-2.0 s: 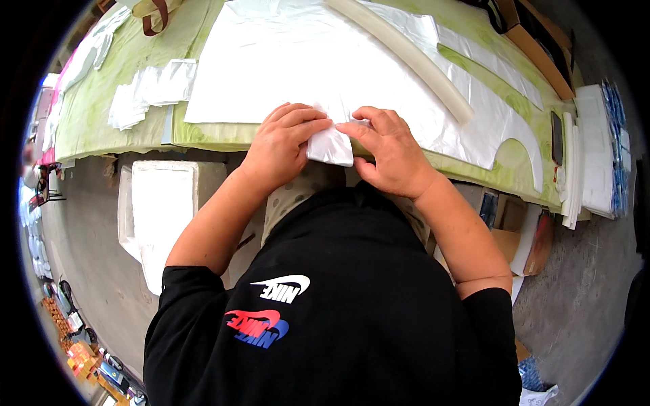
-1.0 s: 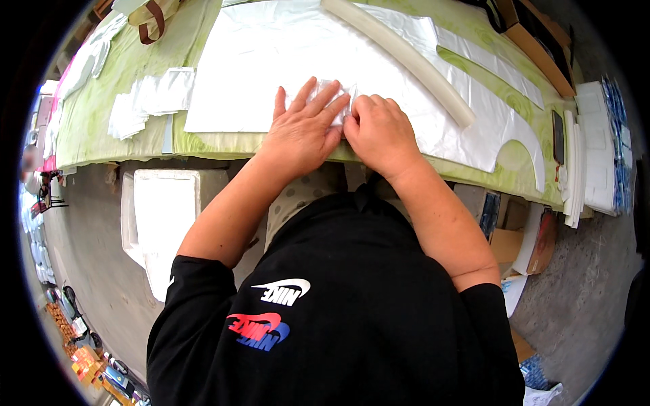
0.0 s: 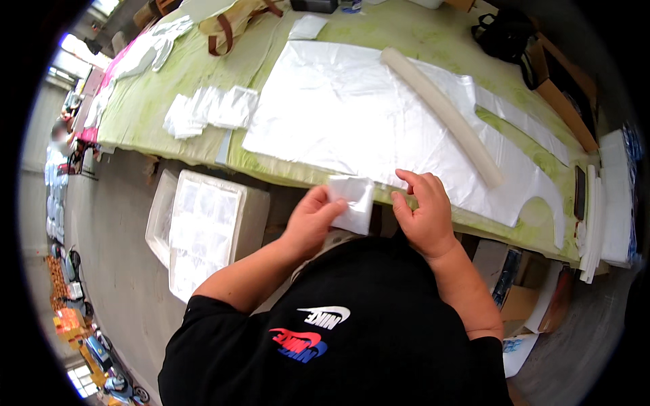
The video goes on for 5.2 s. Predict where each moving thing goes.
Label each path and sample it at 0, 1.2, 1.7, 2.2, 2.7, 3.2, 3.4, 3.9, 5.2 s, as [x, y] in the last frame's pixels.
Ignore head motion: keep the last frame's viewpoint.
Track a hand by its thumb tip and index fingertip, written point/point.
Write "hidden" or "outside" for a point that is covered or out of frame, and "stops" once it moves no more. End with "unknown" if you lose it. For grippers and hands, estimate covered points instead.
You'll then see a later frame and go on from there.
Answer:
long cream-colored tube: [447, 114] [447, 114] [447, 114] [447, 114] [447, 114] [447, 114] [447, 114] [452, 151] [463, 152]
folded white plastic apron: [351, 203] [313, 27] stops
left hand: [342, 200]/[342, 192] [355, 37]/[368, 24] [476, 270]/[528, 291] unknown
right hand: [397, 196]/[399, 175] [401, 198]/[399, 183] [398, 188]/[398, 179] [399, 183]/[399, 175] [406, 179]/[406, 173] [391, 182]/[392, 174] [434, 182]/[441, 164] [438, 238]/[463, 202] [503, 229]/[519, 219]

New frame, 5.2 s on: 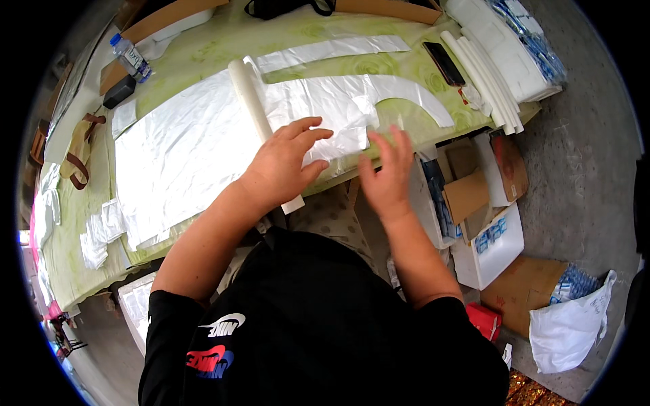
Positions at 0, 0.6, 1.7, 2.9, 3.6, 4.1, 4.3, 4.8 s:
long cream-colored tube: [262, 127] [262, 127] [258, 138] [258, 156] [223, 173] [223, 173] [217, 180] [220, 178]
white plastic apron: [239, 137] [234, 142] [226, 136] [245, 149] [221, 141] [221, 146] [217, 149] [217, 153]
left hand: [319, 165]/[328, 135] [324, 158]/[319, 128] [243, 165]/[240, 146] [237, 140]/[237, 114] [226, 171]/[226, 150] [184, 161]/[193, 143] [199, 177]/[207, 163] [210, 184]/[205, 166]
right hand: [363, 156]/[372, 136] [352, 128]/[365, 107] [296, 198]/[288, 184] [272, 231]/[269, 211] [267, 125]/[268, 97] [211, 220]/[197, 205] [221, 188]/[210, 178] [352, 28]/[388, 28]

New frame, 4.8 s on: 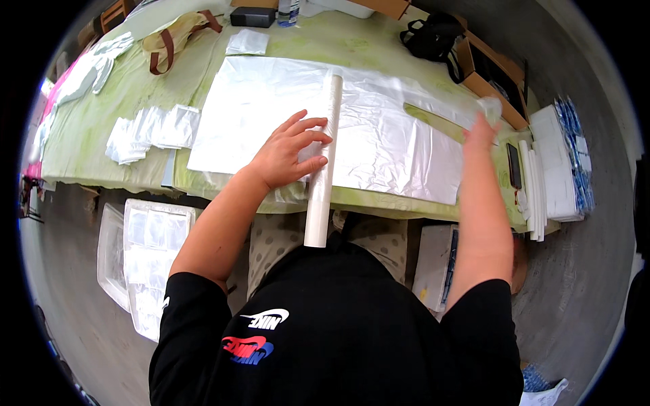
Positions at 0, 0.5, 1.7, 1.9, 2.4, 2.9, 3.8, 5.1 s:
long cream-colored tube: [325, 160] [325, 156] [198, 149] [232, 138] [333, 152] [345, 144] [366, 165] [394, 130]
white plastic apron: [327, 137] [318, 133] [203, 126] [233, 115] [328, 123] [338, 112] [325, 68] [340, 162]
left hand: [322, 161]/[326, 143] [304, 121]/[309, 113] [212, 149]/[198, 112] [241, 123]/[222, 88] [329, 129]/[312, 97] [355, 136]/[326, 93] [335, 76]/[332, 57] [334, 175]/[348, 141]
right hand: [476, 110]/[495, 122] [316, 195]/[312, 177] [355, 228]/[354, 224] [353, 232]/[353, 217] [324, 239]/[328, 191] [337, 225]/[347, 187] [384, 268]/[387, 221] [425, 182]/[433, 156]

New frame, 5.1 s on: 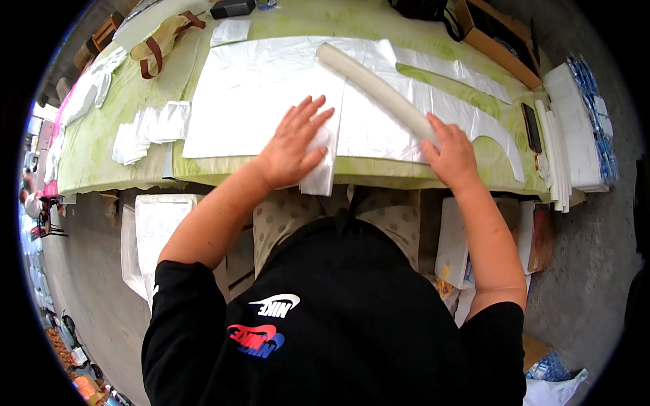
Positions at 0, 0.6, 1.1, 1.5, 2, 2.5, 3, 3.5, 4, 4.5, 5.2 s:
long cream-colored tube: [381, 91] [394, 100] stops
white plastic apron: [325, 132] [332, 175] [342, 180] [346, 151] [330, 138] [331, 139] [329, 136] [339, 162] [341, 137] [343, 148] [346, 130]
left hand: [320, 146]/[331, 109] [307, 184]/[333, 150] [319, 175]/[334, 143] [324, 157]/[324, 135] [318, 140]/[310, 119] [325, 148]/[323, 124] [335, 168]/[330, 121] [321, 177]/[336, 147] [323, 139]/[318, 132] [320, 148]/[320, 139] [330, 135]/[332, 95]
right hand: [426, 143]/[431, 114] [348, 182]/[334, 161] [356, 172]/[342, 157] [351, 153]/[350, 141] [338, 132]/[351, 119] [340, 131]/[345, 124] [340, 140]/[345, 135] [363, 164]/[355, 151] [356, 148]/[359, 144] [355, 155]/[358, 145] [356, 138]/[361, 141]

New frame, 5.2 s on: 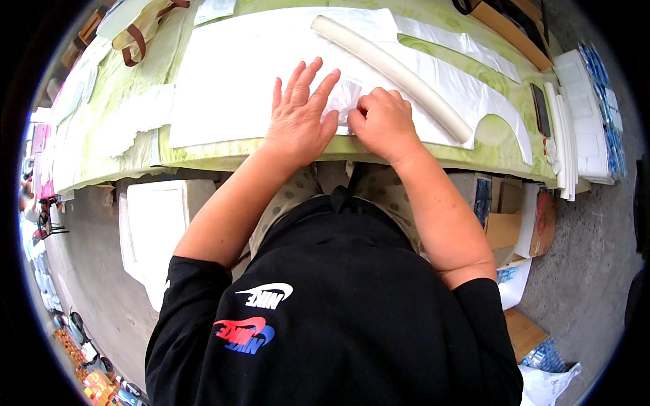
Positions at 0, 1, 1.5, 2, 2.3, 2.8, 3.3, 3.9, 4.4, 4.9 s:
white plastic apron: [343, 104] [336, 107] [336, 109] [335, 109] [334, 107] [342, 106] [343, 111] [314, 153] [325, 166] [237, 27]
left hand: [326, 110]/[328, 66] [317, 112]/[303, 79] [319, 118]/[316, 99] [322, 120]/[310, 89] [320, 117]/[317, 84] [330, 117]/[333, 90] [337, 122]/[337, 93] [313, 160]/[316, 153] [317, 169]/[303, 142] [224, 32]/[230, 21]
right hand: [355, 113]/[360, 115] [354, 114]/[361, 117] [354, 114]/[360, 116] [354, 114]/[360, 117] [354, 115]/[359, 116] [354, 112]/[351, 90] [353, 109]/[347, 89] [337, 151]/[330, 129] [332, 151]/[332, 136] [342, 137]/[340, 123]

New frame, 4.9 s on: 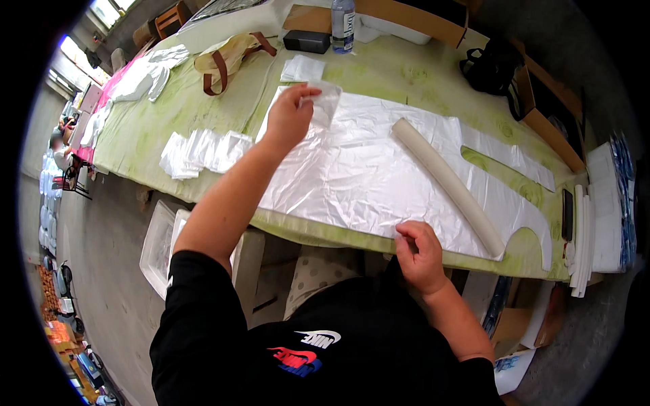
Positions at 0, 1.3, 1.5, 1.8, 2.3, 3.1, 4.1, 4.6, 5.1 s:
long cream-colored tube: [450, 186] [450, 186] [450, 186] [499, 187] [474, 192] [426, 190] [420, 199] stops
white plastic apron: [323, 104] [313, 65] stops
white plastic apron: [386, 167] [386, 167] [386, 167] [386, 167] [386, 167] [386, 167] [386, 167] [435, 190] [435, 193]
left hand: [309, 103]/[316, 92] [327, 102]/[334, 78] [366, 164]/[376, 138] [396, 192]/[401, 167] [397, 190]/[401, 166] [404, 199]/[416, 163] [403, 199]/[405, 165] [398, 197]/[406, 167] [397, 196]/[406, 166]
right hand: [398, 239]/[400, 228] [405, 248]/[406, 237] [460, 237]/[468, 211] [507, 242]/[519, 219] [483, 247]/[498, 217] [434, 249]/[447, 218] [525, 184]/[526, 177] [532, 185]/[532, 181] [533, 186]/[534, 177]

